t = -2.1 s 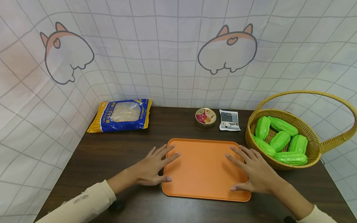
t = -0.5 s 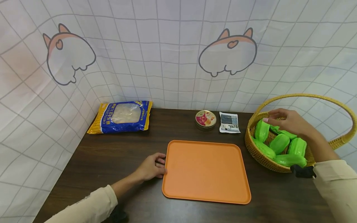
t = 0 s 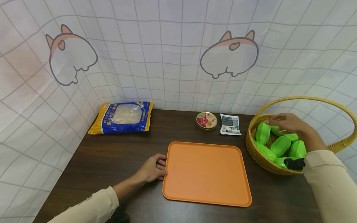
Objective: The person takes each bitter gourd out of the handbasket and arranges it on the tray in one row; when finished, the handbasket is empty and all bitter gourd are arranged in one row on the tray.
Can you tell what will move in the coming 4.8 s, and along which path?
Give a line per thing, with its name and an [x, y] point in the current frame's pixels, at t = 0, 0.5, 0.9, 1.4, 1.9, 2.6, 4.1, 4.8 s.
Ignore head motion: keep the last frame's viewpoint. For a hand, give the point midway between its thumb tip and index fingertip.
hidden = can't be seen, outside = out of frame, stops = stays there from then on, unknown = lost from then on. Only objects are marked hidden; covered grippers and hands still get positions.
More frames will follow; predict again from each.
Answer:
green bitter gourd: [263, 133] [263, 133] [263, 133] [263, 133] [264, 133] [268, 132] [267, 141] [256, 144]
right hand: [265, 120] [264, 122] [261, 124] [260, 125] [260, 124] [264, 121] [262, 128] [252, 131]

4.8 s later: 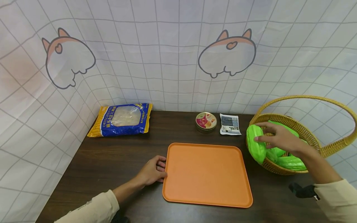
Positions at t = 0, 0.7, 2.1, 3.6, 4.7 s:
green bitter gourd: [256, 144] [238, 148] [191, 155] [173, 155] [174, 155]
right hand: [252, 130] [233, 136] [189, 143] [174, 143] [200, 137]

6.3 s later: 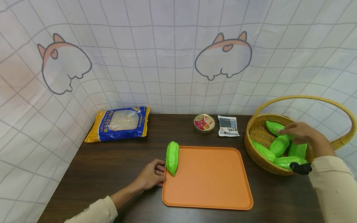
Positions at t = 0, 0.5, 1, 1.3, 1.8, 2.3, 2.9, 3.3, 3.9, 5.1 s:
green bitter gourd: [279, 146] [275, 144] [273, 145] [271, 144] [271, 144] [271, 143] [272, 140] [273, 136] [275, 135] [268, 143]
right hand: [277, 129] [273, 128] [267, 131] [265, 131] [263, 133] [263, 133] [264, 128] [264, 124] [269, 121] [259, 128]

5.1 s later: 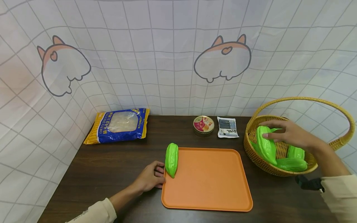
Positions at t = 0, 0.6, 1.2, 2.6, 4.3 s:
green bitter gourd: [267, 144] [255, 151] [236, 158] [202, 159] [184, 160]
right hand: [259, 129] [245, 136] [226, 143] [197, 146] [182, 146]

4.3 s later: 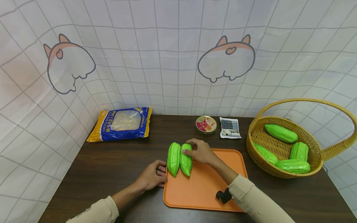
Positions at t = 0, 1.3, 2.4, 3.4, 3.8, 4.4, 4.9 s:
green bitter gourd: [266, 154] [266, 154] [266, 154] [271, 155] [269, 152] [271, 147] [273, 146]
right hand: [184, 145] [231, 136] [254, 141] [255, 145] [255, 142] [259, 138] [262, 136]

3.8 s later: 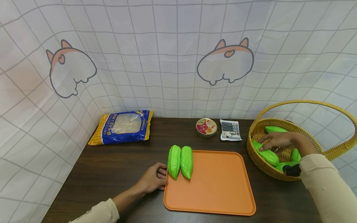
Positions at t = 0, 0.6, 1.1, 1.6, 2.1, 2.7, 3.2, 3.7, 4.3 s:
green bitter gourd: [267, 154] [270, 149] [272, 147] [267, 148] [253, 149] [233, 151] [224, 156] [218, 158] [210, 161]
right hand: [255, 144] [260, 140] [262, 138] [259, 141] [246, 143] [231, 149] [221, 150] [216, 151] [209, 151]

